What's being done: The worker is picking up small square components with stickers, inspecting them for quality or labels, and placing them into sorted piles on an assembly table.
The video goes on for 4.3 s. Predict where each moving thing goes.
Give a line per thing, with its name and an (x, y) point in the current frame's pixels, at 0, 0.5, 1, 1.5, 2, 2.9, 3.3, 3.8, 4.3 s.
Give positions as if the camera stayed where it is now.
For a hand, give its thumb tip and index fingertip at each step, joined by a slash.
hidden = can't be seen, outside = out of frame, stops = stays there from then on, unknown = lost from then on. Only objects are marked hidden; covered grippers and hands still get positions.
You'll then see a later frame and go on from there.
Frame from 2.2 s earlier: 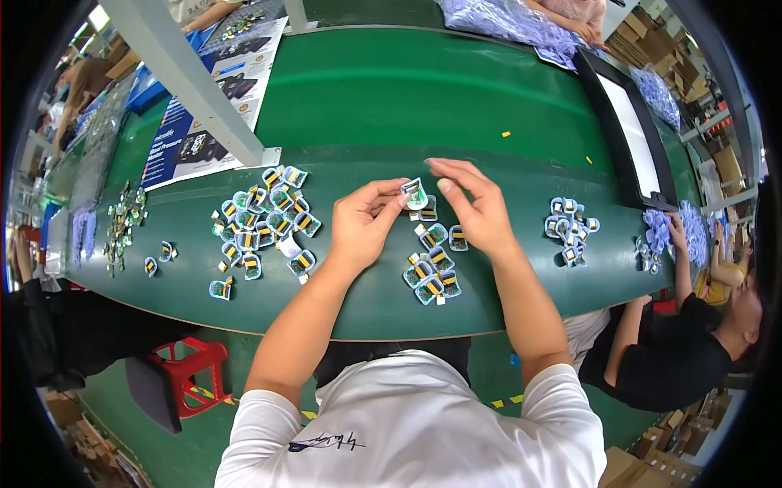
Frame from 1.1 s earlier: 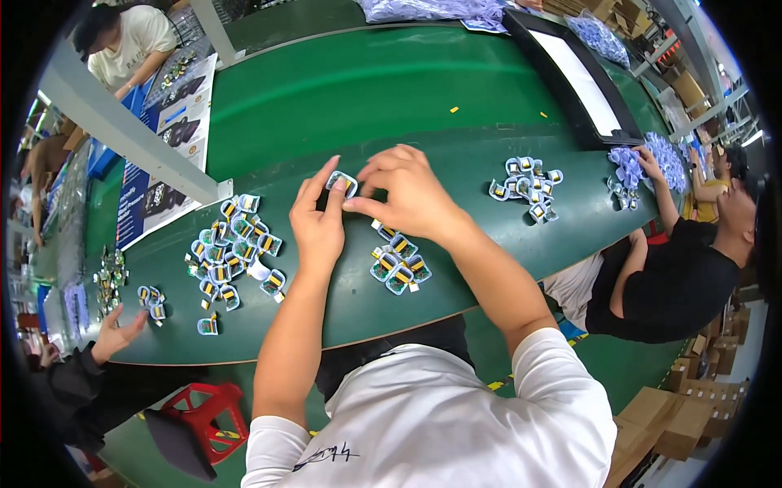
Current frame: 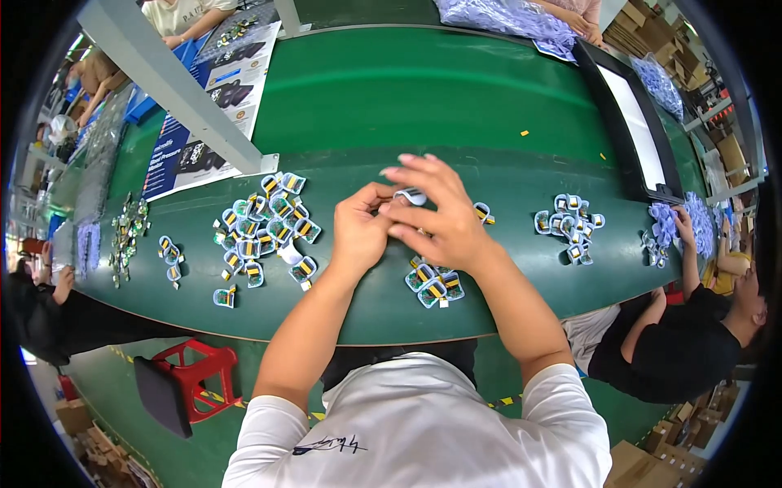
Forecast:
small square component with circuit board: (409, 199) (408, 210) (411, 213) (402, 196) (395, 198) (418, 212) (425, 221) stops
left hand: (399, 199)/(402, 192) (399, 207)/(406, 191) (403, 210)/(410, 196) (401, 197)/(405, 203) (392, 202)/(397, 203) (405, 208)/(410, 206) (407, 219)/(414, 215) (403, 217)/(410, 210) (406, 222)/(410, 217)
right hand: (398, 227)/(393, 202) (411, 231)/(412, 192) (413, 223)/(414, 194) (415, 212)/(407, 193) (405, 216)/(399, 199) (427, 206)/(427, 202) (430, 212)/(430, 211) (425, 210)/(425, 209) (425, 214)/(424, 211)

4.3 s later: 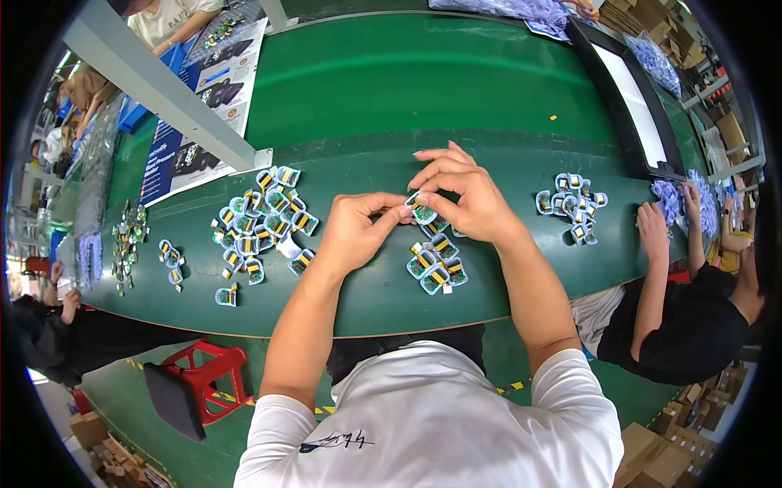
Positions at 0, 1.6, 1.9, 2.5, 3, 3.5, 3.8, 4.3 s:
small square component with circuit board: (420, 207) (426, 208) (424, 207) (403, 198) (393, 184) (387, 172) (401, 180) (404, 180)
small yellow backing strip: hidden hidden hidden hidden (435, 129) (472, 92) stops
left hand: (405, 208)/(409, 203) (403, 210)/(408, 205) (402, 208)/(405, 204) (394, 194)/(398, 187) (392, 183)/(395, 177) (384, 176)/(386, 161) (393, 182)/(395, 167) (393, 185)/(397, 170)
right hand: (424, 199)/(423, 197) (423, 200)/(421, 198) (421, 200)/(420, 198) (413, 196)/(409, 187) (455, 124)/(453, 122) (435, 160)/(440, 167) (418, 175)/(418, 179) (424, 176)/(423, 175)

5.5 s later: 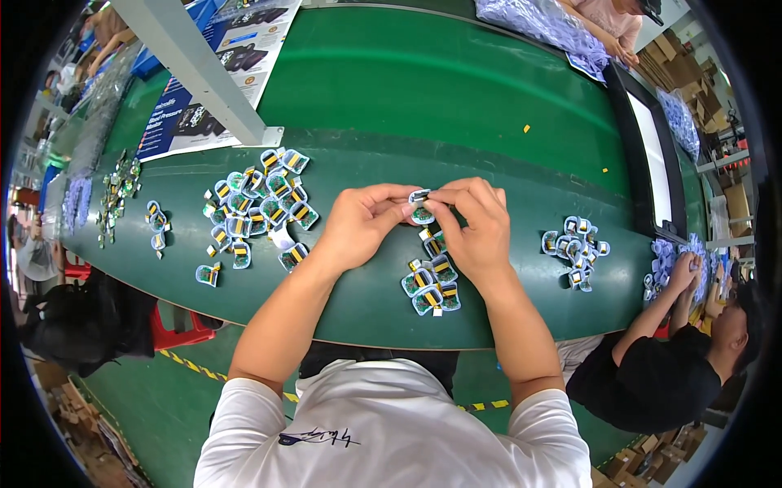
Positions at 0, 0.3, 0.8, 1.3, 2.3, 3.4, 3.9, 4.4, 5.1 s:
small square component with circuit board: (420, 206) (415, 194) (414, 190) (472, 206) (562, 215) stops
small square component with circuit board: (488, 226) (488, 226) (488, 226) (488, 226) (444, 200) hidden (420, 185) (426, 192) (429, 194)
left hand: (410, 207)/(420, 193) (401, 199)/(410, 181) (403, 197)/(413, 178) (454, 202)/(458, 183) (436, 203)/(442, 193) unknown
right hand: (434, 204)/(438, 198) (432, 210)/(431, 192) (418, 216)/(417, 194) (480, 204)/(476, 184) (457, 205)/(456, 188) (459, 189)/(459, 172) (443, 213)/(438, 194) (427, 211)/(431, 183) (422, 218)/(436, 191)

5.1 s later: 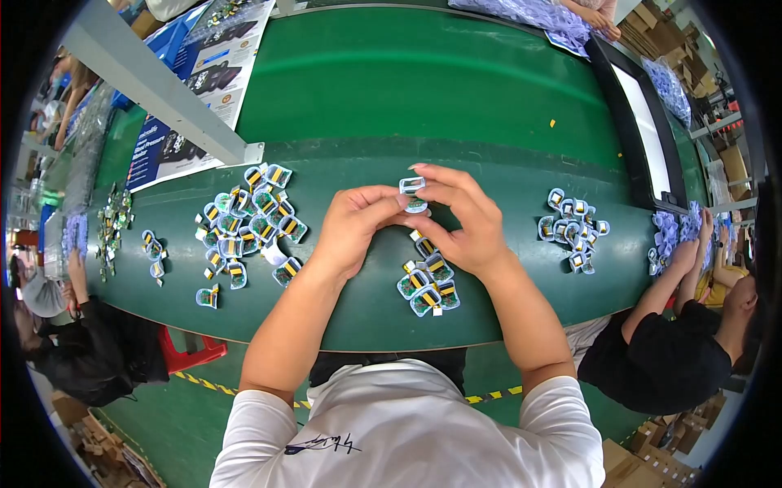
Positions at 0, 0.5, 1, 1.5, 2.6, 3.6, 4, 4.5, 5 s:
small square component with circuit board: (413, 195) (415, 203) (425, 224) (421, 216) (422, 211) (432, 204) (420, 210) (412, 203) (412, 203)
left hand: (402, 199)/(413, 201) (393, 206)/(408, 209) (408, 228)/(415, 236) (402, 221)/(420, 222) (402, 206)/(407, 197) (412, 222)/(420, 199) (417, 210)/(430, 198) (407, 205)/(420, 201) (408, 206)/(421, 200)
right hand: (410, 219)/(421, 191) (413, 228)/(422, 207) (415, 251)/(429, 226) (417, 241)/(430, 215) (417, 232)/(429, 222) (429, 224)/(440, 207) (418, 228)/(432, 194) (415, 223)/(414, 194) (413, 220)/(415, 196)

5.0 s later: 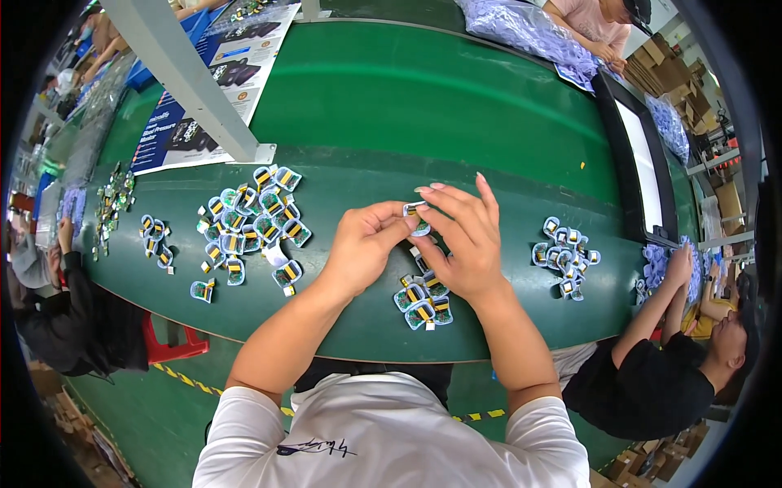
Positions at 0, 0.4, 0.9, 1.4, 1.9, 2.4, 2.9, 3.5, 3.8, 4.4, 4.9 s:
small square component with circuit board: (417, 218) (414, 219) (414, 220) (437, 237) (440, 246) (423, 228) (412, 207) (397, 193) (406, 199) (404, 216) (408, 220)
left hand: (412, 221)/(425, 217) (411, 218)/(422, 219) (413, 220)/(423, 226) (414, 230)/(421, 223) (416, 240)/(421, 232) (407, 223)/(412, 210) (401, 202)/(406, 191) (391, 194)/(398, 182) (394, 201)/(403, 189) (402, 212)/(412, 198) (405, 215)/(416, 202)
right hand: (416, 235)/(421, 212) (416, 235)/(419, 213) (432, 229)/(433, 203) (440, 232)/(441, 229) (439, 237)/(440, 234) (431, 224)/(433, 216) (485, 141)/(480, 135) (429, 212)/(431, 181) (428, 224)/(426, 214) (419, 233)/(417, 218) (429, 219)/(428, 212)

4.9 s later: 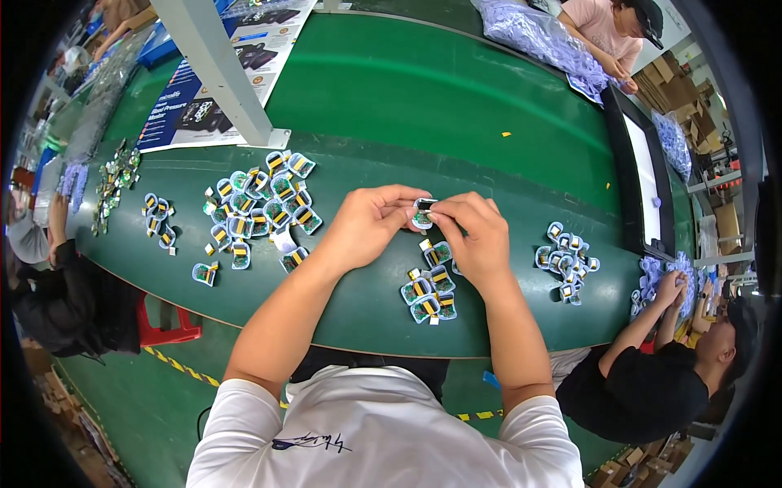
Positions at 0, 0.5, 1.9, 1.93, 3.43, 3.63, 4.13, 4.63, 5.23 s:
small square component with circuit board: (423, 213) (425, 217) (542, 232) stops
small square component with circuit board: (437, 254) (437, 254) (438, 256) (436, 257) (414, 203) (416, 203) (417, 201) (418, 199) (424, 211)
left hand: (415, 210)/(426, 198) (417, 217)/(425, 201) (432, 252)/(445, 237) (432, 254)/(445, 240) (402, 199)/(416, 183) (403, 201)/(416, 184) (402, 199)/(418, 184) (411, 201)/(418, 197) (411, 214)/(420, 209)
right hand: (438, 215)/(439, 208) (436, 213)/(441, 212) (532, 234)/(542, 229) (535, 238)/(544, 232) (418, 224)/(431, 193) (418, 224)/(432, 195) (419, 222)/(432, 195) (419, 221)/(422, 195) (411, 233)/(412, 204)

